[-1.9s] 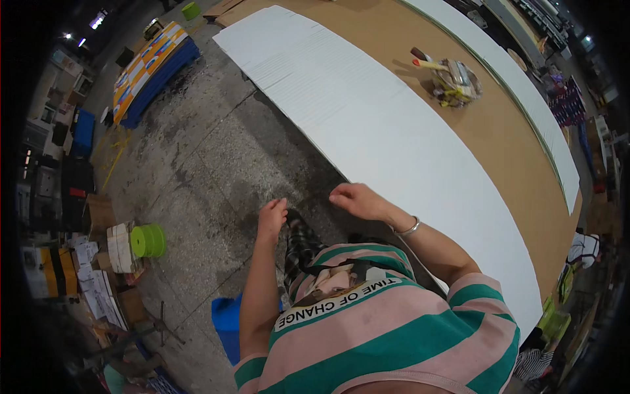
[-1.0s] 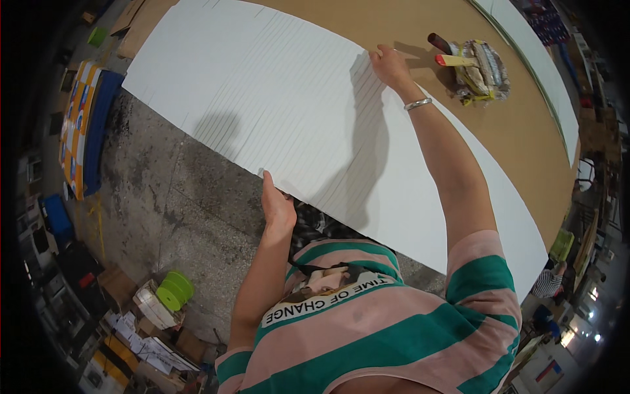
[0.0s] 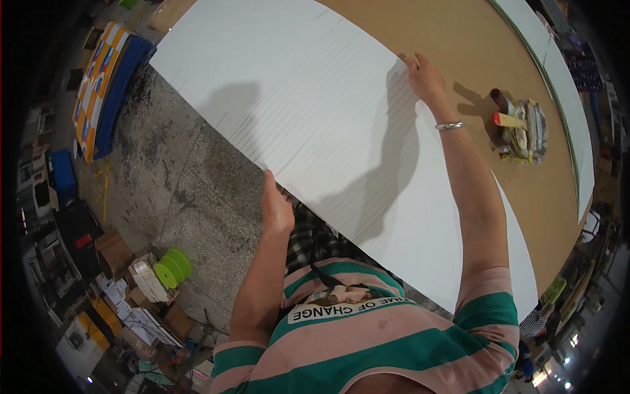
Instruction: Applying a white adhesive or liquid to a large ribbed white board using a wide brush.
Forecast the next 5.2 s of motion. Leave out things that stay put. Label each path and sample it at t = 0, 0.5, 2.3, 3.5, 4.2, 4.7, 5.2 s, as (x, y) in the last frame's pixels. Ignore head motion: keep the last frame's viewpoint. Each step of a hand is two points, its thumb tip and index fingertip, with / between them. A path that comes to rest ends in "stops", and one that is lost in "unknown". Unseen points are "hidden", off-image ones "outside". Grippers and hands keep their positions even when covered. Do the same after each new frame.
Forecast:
wide brush with red-tipped wooden handle: (519, 124) (519, 124) (552, 142) (526, 113) (531, 124) (541, 129) (537, 138)
left hand: (268, 168)/(282, 170) (252, 152)/(268, 149) (456, 35)/(441, 27) (282, 73)/(285, 68) (281, 98)/(284, 94) (285, 107)/(288, 101) (258, 128)/(257, 121)
right hand: (414, 57)/(413, 62) (385, 43)/(387, 52) (568, 150)/(559, 144) (538, 107)/(531, 117) (540, 122)/(529, 123) (558, 136)/(547, 129) (557, 151)/(549, 144)

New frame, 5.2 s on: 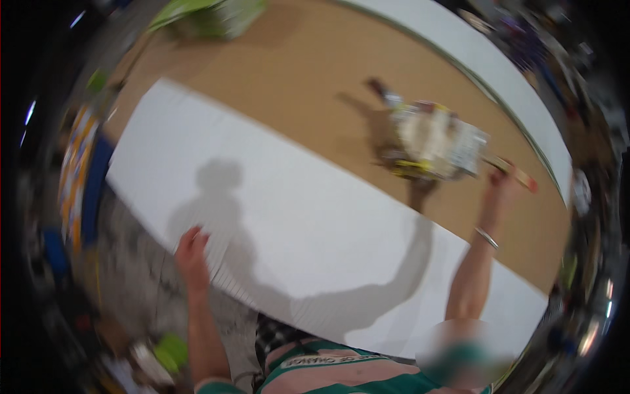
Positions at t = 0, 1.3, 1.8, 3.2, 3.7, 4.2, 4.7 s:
wide brush with red-tipped wooden handle: (489, 161) (239, 207) (234, 193) (249, 245) (206, 207) (195, 220) (192, 228)
left hand: (200, 234)/(200, 226) (194, 193)/(186, 179) (195, 192)/(186, 178) stops
right hand: (516, 164)/(505, 161) (241, 197)/(246, 201) (232, 200)/(238, 195) (247, 244)/(250, 243) (209, 212)/(213, 214) (199, 225)/(197, 226) (195, 231)/(191, 232)

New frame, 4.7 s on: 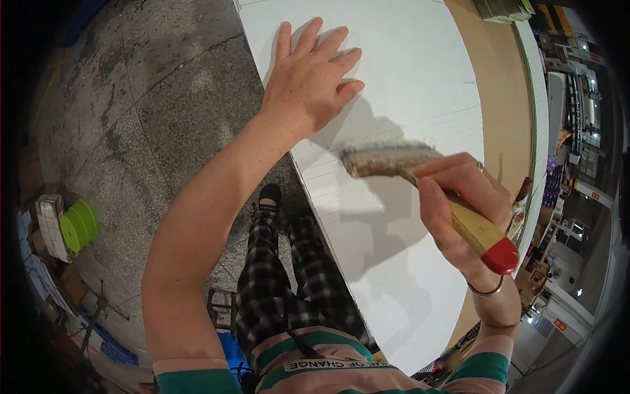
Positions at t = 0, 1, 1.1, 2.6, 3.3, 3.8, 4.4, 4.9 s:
wide brush with red-tipped wooden handle: (418, 179) (453, 163) (453, 169) (474, 165) (492, 166) (493, 174) (479, 152) (491, 151)
left hand: (357, 83)/(353, 52) (348, 85)/(347, 54) (346, 87)/(345, 55) (326, 95)/(329, 62) (371, 79)/(342, 63) (386, 74)/(341, 56) stops
right hand: (417, 188)/(430, 192) (463, 174)/(464, 173) (459, 175)/(460, 174) (477, 174)/(483, 171) (502, 176)/(502, 173) (502, 188)/(502, 185) (486, 160)/(486, 160) (500, 159)/(501, 159)

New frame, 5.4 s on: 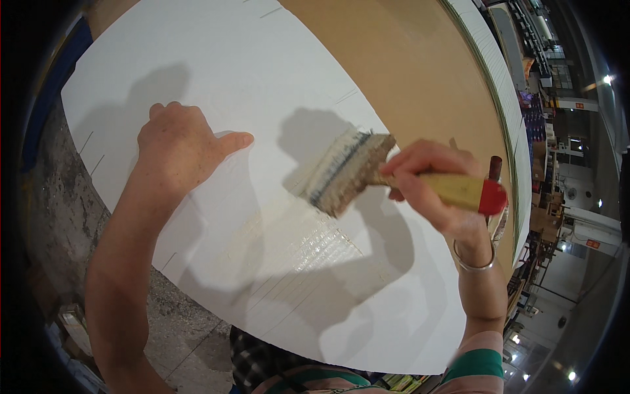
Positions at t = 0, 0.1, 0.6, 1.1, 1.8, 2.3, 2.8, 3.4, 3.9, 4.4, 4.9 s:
wide brush with red-tipped wooden handle: (384, 177) (399, 209) (418, 238) (426, 259) (422, 233) (427, 259) (381, 197) (395, 232) (394, 250) (414, 218) (349, 227)
left hand: (240, 141)/(186, 145) (240, 143)/(186, 149) (237, 143)/(184, 142) (229, 137)/(170, 138) (226, 124)/(176, 124) (229, 131)/(170, 122) (238, 130)/(180, 125) (240, 133)/(181, 136) (234, 135)/(181, 130) (239, 140)/(175, 140) (242, 139)/(192, 137)
right hand: (402, 185)/(406, 183) (413, 207)/(415, 207) (428, 241)/(430, 239) (432, 259)/(433, 257) (433, 239)/(435, 235) (429, 273)/(437, 266) (391, 210)/(395, 210) (386, 250)/(399, 249) (401, 251)/(407, 248) (425, 223)/(429, 221) (348, 247)/(372, 232)

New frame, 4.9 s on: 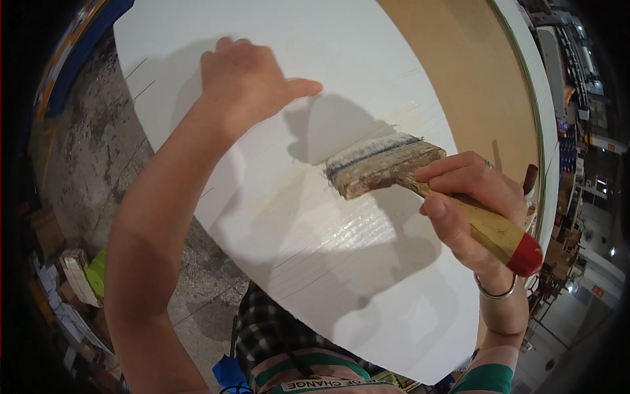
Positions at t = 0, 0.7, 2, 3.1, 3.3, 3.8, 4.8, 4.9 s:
wide brush with red-tipped wooden handle: (415, 184) (418, 169) (346, 220) (301, 243) (308, 250) (338, 276) (323, 242) (337, 279)
left hand: (305, 94)/(253, 85) (324, 87)/(266, 85) (342, 51)/(276, 22) (331, 83)/(281, 67) (331, 84)/(279, 70) (313, 88)/(273, 72) (258, 67)/(249, 55) (252, 67)/(244, 59)
right hand: (412, 204)/(436, 193) (423, 184)/(435, 183) (361, 242)/(371, 240) (306, 267)/(320, 262) (311, 271)/(324, 267) (340, 285)/(353, 279) (335, 268)/(344, 267) (340, 284)/(350, 283)

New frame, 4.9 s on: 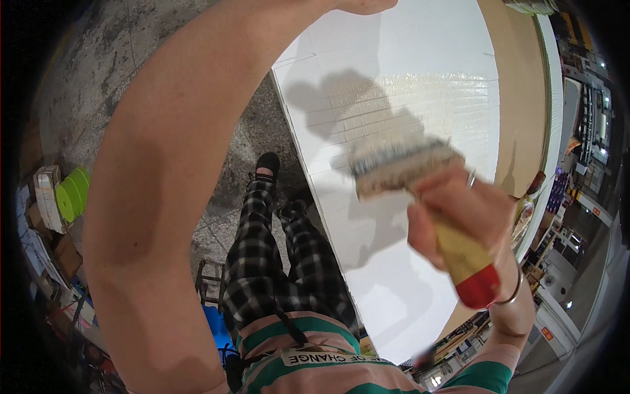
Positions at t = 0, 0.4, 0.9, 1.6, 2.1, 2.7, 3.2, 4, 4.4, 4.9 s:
wide brush with red-tipped wooden handle: (421, 195) (427, 211) (438, 147) (423, 197) (437, 241) (421, 251) (416, 288) (473, 238) (467, 236) (468, 204)
left hand: outside outside (294, 108)/(265, 97) (304, 101)/(302, 87) (304, 94)/(306, 87) (301, 86)/(302, 79) (296, 82)/(295, 76) (309, 131)/(295, 113) (307, 134)/(297, 118) (302, 143)/(284, 126)
right hand: (423, 201)/(437, 200) (421, 213)/(436, 213) (448, 147)/(449, 148) (431, 202)/(439, 199) (438, 247)/(446, 242) (427, 260)/(431, 259) (419, 287)/(427, 290) (464, 250)/(469, 248) (455, 256)/(461, 258) (476, 197)/(480, 202)

